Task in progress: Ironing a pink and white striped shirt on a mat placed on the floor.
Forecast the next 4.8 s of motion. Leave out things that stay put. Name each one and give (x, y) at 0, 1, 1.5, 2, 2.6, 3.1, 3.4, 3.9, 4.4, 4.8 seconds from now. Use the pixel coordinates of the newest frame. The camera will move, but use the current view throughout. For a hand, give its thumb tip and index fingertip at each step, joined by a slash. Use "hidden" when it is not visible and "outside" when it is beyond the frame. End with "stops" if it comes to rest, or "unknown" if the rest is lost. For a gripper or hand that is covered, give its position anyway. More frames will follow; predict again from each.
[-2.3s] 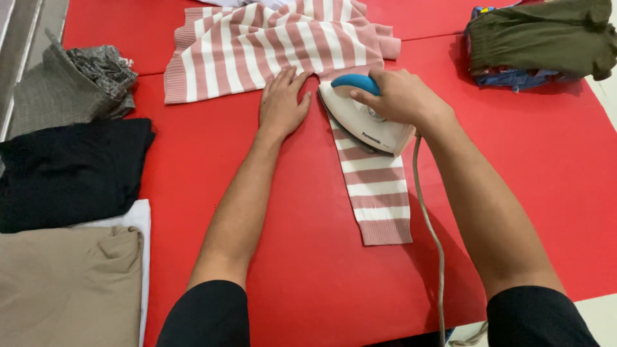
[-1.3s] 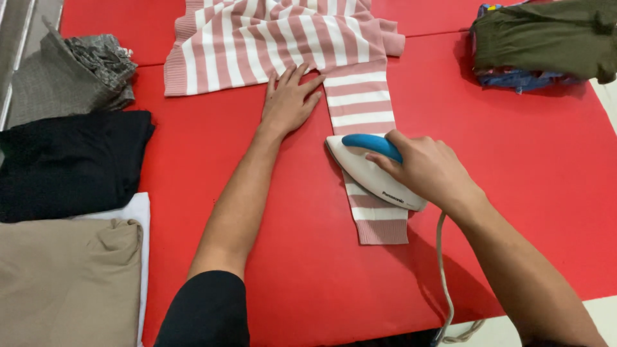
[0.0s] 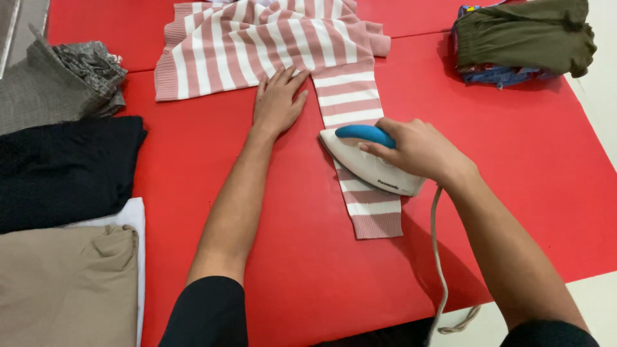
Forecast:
white iron with blue handle: (371, 160) (361, 125) (357, 95) (365, 137) (380, 190) (372, 131) (362, 101) (360, 100) (372, 160) (382, 189)
right hand: (361, 149)/(381, 143) (349, 111)/(372, 104) (341, 77)/(363, 74) (354, 124)/(373, 116) (377, 190)/(386, 171) (362, 120)/(378, 110) (351, 85)/(371, 78) (347, 83)/(371, 80) (361, 153)/(380, 144) (377, 191)/(389, 173)

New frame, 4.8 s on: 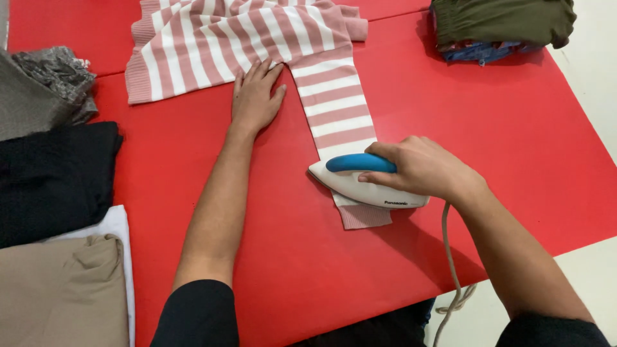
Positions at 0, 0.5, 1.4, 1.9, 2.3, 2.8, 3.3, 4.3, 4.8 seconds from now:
white iron with blue handle: (366, 181) (353, 140) (342, 97) (363, 175) (361, 180) (341, 118) (337, 92) (353, 171) (340, 118)
right hand: (361, 183)/(373, 164) (343, 129)/(361, 121) (327, 82)/(352, 80) (354, 170)/(366, 155) (354, 173)/(369, 161) (326, 103)/(348, 98) (319, 72)/(342, 70) (343, 161)/(359, 151) (324, 100)/(347, 94)

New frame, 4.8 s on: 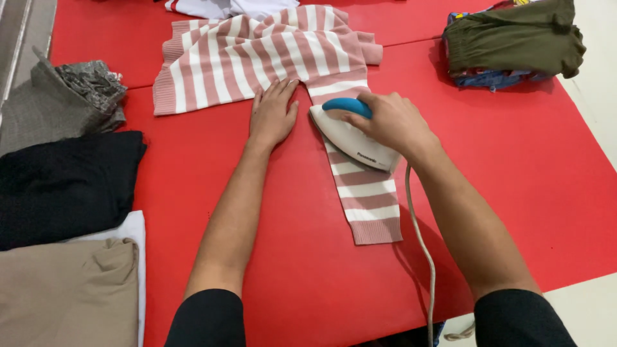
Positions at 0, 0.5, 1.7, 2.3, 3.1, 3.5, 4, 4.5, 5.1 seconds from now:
white iron with blue handle: (355, 135) (346, 106) (369, 194) (352, 114) (362, 154) (373, 192) (359, 140) (353, 103) (366, 160)
right hand: (340, 118)/(362, 113) (331, 87)/(342, 74) (362, 186)/(374, 169) (340, 98)/(359, 94) (351, 145)/(367, 133) (365, 186)/(376, 169) (349, 127)/(363, 114) (338, 84)/(352, 77) (355, 148)/(372, 142)

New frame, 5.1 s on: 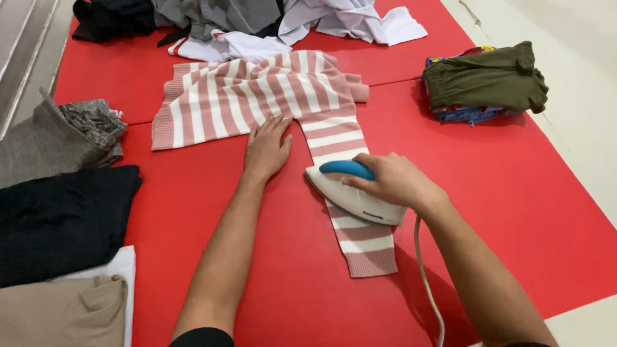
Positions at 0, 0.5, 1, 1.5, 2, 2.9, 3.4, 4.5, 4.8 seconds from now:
white iron with blue handle: (355, 193) (363, 221) (346, 158) (341, 141) (348, 192) (350, 181) (340, 137) (360, 227) (358, 223)
right hand: (344, 182)/(359, 175) (355, 212)/(364, 197) (333, 143)/(345, 134) (326, 125)/(341, 120) (336, 185)/(346, 170) (340, 171)/(352, 158) (326, 123)/(340, 115) (355, 227)/(360, 206) (353, 222)/(359, 201)

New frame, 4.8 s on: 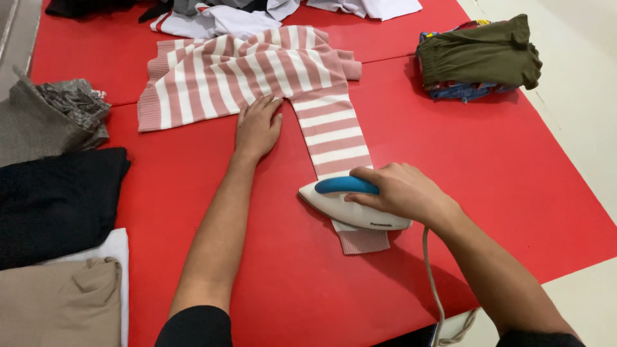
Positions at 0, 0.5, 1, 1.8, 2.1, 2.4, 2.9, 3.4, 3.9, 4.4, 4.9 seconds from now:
white iron with blue handle: (354, 203) (342, 142) (331, 115) (350, 178) (358, 207) (356, 195) (342, 134) (335, 110) (346, 152) (359, 201) (357, 192)
left hand: (280, 116)/(279, 99) (281, 118)/(280, 100) (280, 120)/(280, 103) (282, 117)/(281, 99) (282, 117)/(281, 99) (282, 117)/(281, 99) (282, 118)/(281, 101) (282, 119)/(281, 101) (284, 119)/(284, 94) (286, 118)/(292, 106) (286, 119)/(291, 107)
right hand: (349, 201)/(356, 182) (332, 133)/(342, 115) (320, 103)/(332, 91) (341, 176)/(349, 162) (356, 209)/(355, 186) (351, 192)/(357, 172) (332, 124)/(341, 111) (324, 102)/(336, 90) (338, 147)/(347, 133) (356, 202)/(358, 180) (355, 190)/(358, 169)

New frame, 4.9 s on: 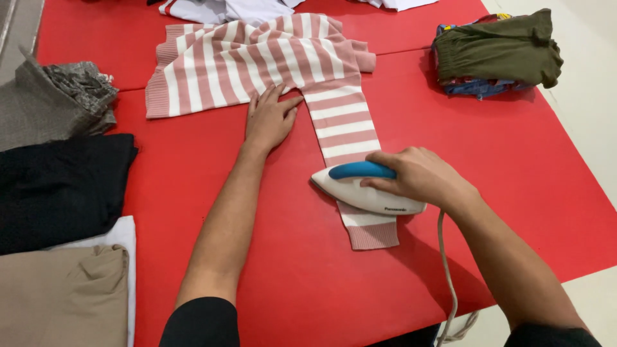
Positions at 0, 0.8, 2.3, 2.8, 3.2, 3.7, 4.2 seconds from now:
white iron with blue handle: (367, 188) (353, 104) (368, 184) (354, 124) (348, 107) (360, 146) (373, 201)
right hand: (365, 187)/(369, 164) (347, 96)/(361, 84) (365, 183)/(369, 163) (345, 115)/(357, 104) (336, 97)/(351, 87) (350, 140)/(360, 127) (370, 204)/(372, 178)

